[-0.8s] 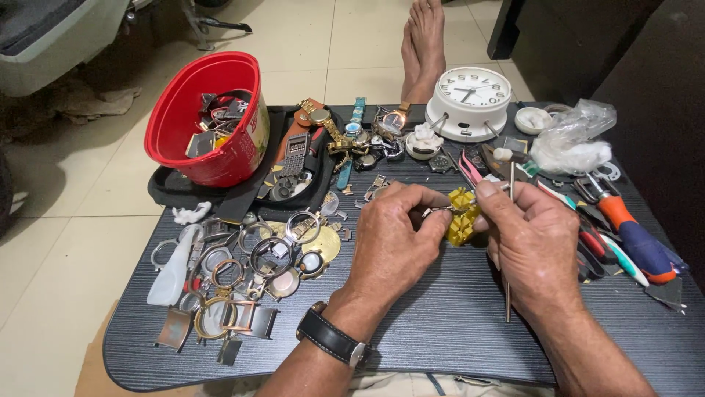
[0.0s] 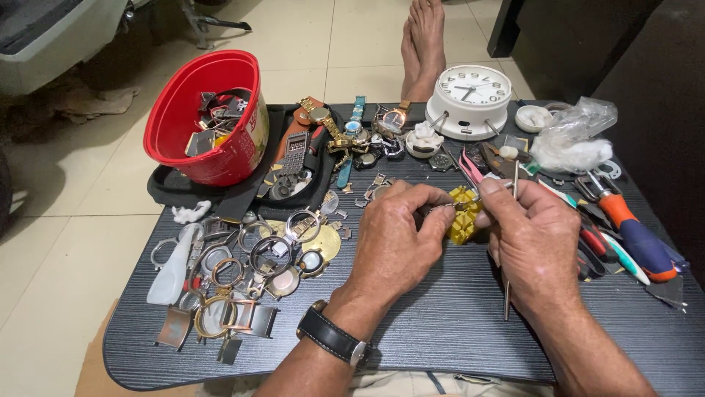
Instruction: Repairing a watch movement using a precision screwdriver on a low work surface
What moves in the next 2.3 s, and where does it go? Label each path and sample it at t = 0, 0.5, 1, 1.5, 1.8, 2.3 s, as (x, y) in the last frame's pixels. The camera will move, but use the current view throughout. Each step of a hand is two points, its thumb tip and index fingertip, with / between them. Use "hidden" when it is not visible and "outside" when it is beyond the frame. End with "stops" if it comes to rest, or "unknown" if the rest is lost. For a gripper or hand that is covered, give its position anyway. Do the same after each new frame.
yellow plastic watch band holder: (463, 216) (452, 224) (449, 227) (453, 224) stops
left hand: (448, 213)/(446, 211) (435, 202)/(438, 203) (433, 200)/(443, 194) (430, 207)/(432, 173) (433, 205)/(429, 173) (438, 211)/(440, 185)
right hand: (492, 185)/(484, 200) (468, 197)/(457, 210) (464, 195)/(451, 206) (469, 197)/(459, 203) (474, 197)/(464, 200) (470, 204)/(459, 203)

